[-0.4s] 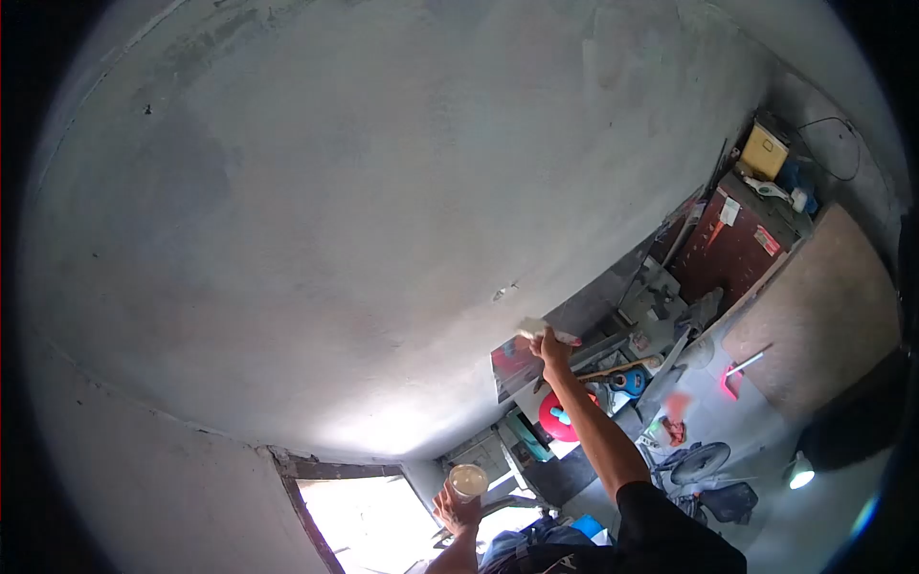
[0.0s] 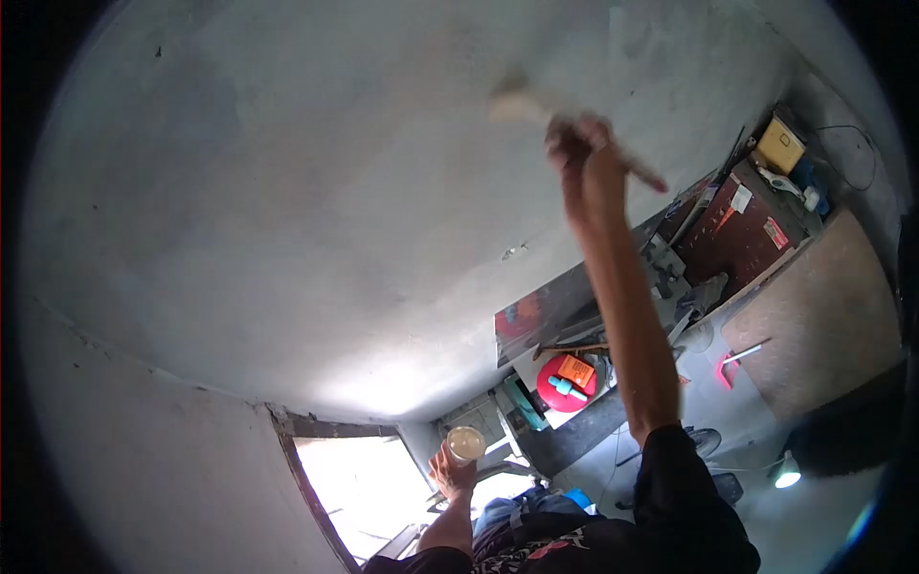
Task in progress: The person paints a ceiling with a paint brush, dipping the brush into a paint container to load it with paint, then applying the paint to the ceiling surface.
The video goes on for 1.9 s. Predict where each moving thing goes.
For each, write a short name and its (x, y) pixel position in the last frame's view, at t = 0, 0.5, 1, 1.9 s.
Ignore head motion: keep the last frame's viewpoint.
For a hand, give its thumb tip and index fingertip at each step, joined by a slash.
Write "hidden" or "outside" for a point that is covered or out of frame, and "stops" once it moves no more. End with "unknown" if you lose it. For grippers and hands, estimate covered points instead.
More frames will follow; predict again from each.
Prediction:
paint brush with pale bristles: (563, 126) (528, 251) (562, 417) (607, 533)
right hand: (578, 120)/(572, 127) (540, 250)/(526, 253) (571, 416)/(559, 423) (615, 539)/(605, 535)

